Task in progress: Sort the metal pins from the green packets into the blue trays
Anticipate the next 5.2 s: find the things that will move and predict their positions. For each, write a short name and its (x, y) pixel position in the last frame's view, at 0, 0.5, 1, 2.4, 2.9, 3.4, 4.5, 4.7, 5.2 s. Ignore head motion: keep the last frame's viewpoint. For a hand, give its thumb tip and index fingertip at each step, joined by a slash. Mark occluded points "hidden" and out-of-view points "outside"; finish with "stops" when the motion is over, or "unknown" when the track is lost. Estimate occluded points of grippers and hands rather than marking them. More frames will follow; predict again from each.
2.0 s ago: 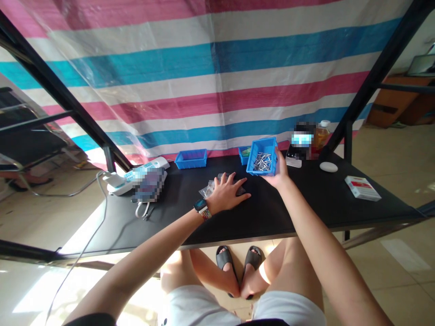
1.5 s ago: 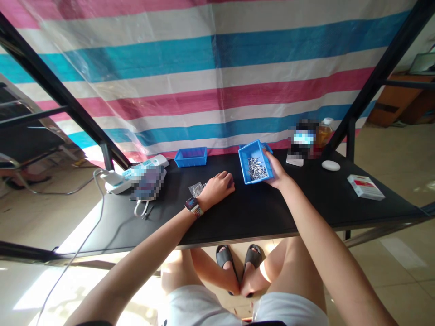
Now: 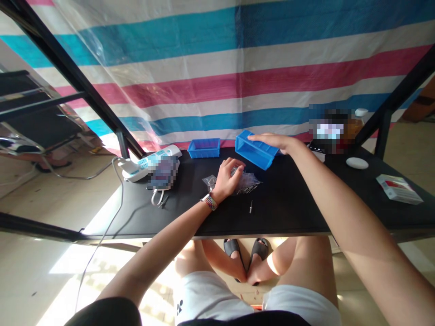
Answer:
blue plastic tray: (256, 149) (238, 156) (235, 156) (233, 147) stops
blue plastic tray: (268, 146) (268, 146) (268, 146) (268, 146) (270, 146) (281, 158) (277, 166) (271, 161) (281, 151)
pile of green packets: (267, 143) (267, 143) (267, 143) (267, 143) (270, 142) (281, 155) (271, 168) (263, 177) (270, 178)
left hand: (243, 166)/(245, 169) (240, 170)/(243, 165) (239, 170)/(242, 171) (242, 174)/(244, 177) (241, 171)/(245, 174) (243, 174)/(246, 175) (260, 188)/(260, 160) (261, 192)/(265, 165) (264, 206)/(273, 181)
right hand: (246, 138)/(248, 144) (235, 139)/(237, 141) (242, 163)/(238, 162) (241, 153)/(235, 150) (284, 141)/(279, 133) (297, 160)/(298, 148) (289, 163)/(287, 161) (278, 165)/(273, 162) (284, 162)/(281, 161)

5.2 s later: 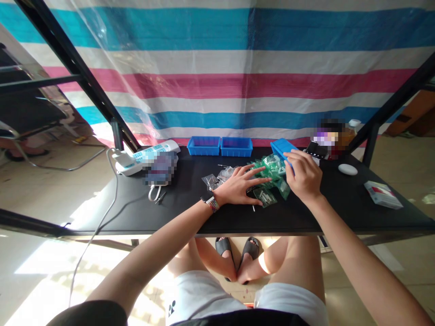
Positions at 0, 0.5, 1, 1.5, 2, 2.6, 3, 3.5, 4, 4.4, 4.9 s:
blue plastic tray: (285, 152) (285, 146) (270, 150) stops
bunch of loose metal pins: hidden hidden hidden hidden hidden (247, 182) (247, 187) (248, 192) (245, 186) (243, 180) (243, 180)
pile of green packets: (271, 176) (271, 176) (271, 176) (271, 176) (271, 176) (266, 174) (251, 173) (254, 174) (249, 167) (248, 163) (245, 161)
pile of clear packets: (217, 179) (217, 179) (217, 179) (217, 179) (217, 179) (242, 179) (240, 180) (238, 186) (240, 174) (234, 173) (230, 170)
left hand: (263, 206)/(273, 181) (263, 204)/(272, 185) (260, 189)/(269, 180) (259, 183)/(261, 176) (252, 173)/(254, 169) (240, 198)/(243, 172) (251, 186)/(239, 164) (232, 205)/(242, 168) (244, 183)/(241, 167) (237, 168)/(232, 165) (232, 152)/(229, 153)
right hand: (285, 164)/(281, 163) (294, 136)/(295, 138) (277, 139)/(280, 141) (278, 149)/(278, 139) (279, 146)/(282, 137) (268, 184)/(268, 164) (248, 187)/(244, 161) (258, 209)/(249, 168) (244, 188)/(239, 168) (239, 172)/(237, 167) (240, 158)/(238, 159)

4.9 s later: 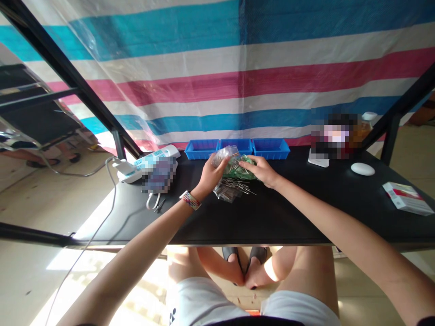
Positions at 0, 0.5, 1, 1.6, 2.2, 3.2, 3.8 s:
bunch of loose metal pins: (240, 187) (240, 187) (244, 183) (243, 191) (234, 194) (250, 189) (250, 189)
pile of green packets: (241, 168) (248, 173) (243, 171) (240, 177) (242, 178) (234, 180) (242, 179)
pile of clear packets: (227, 177) (224, 189) (229, 188) (225, 189) (225, 198) (227, 203) (239, 204)
left hand: (230, 157)/(227, 157) (222, 172)/(217, 163) (228, 186)/(224, 162) (242, 202)/(233, 174) (215, 211)/(226, 173) (228, 174)/(221, 161) (222, 212)/(226, 180)
right hand: (238, 163)/(238, 163) (252, 165)/(259, 170) (249, 172)/(250, 156) (235, 174)/(228, 168) (238, 216)/(233, 174) (247, 167)/(242, 165) (265, 198)/(271, 172)

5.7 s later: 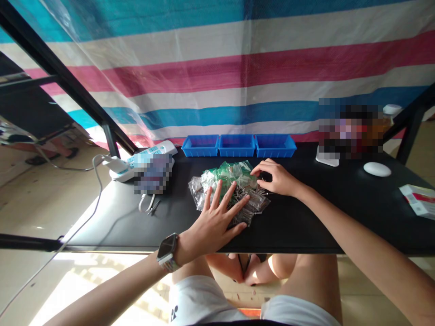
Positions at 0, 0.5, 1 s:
pile of green packets: (230, 177) (240, 178) (240, 178)
single small packet: hidden (255, 173) (246, 168)
left hand: (242, 223)/(251, 196) (254, 186)/(246, 178) (250, 175)/(245, 170)
right hand: (259, 180)/(253, 178) (261, 168)/(258, 163) (251, 173)/(250, 165)

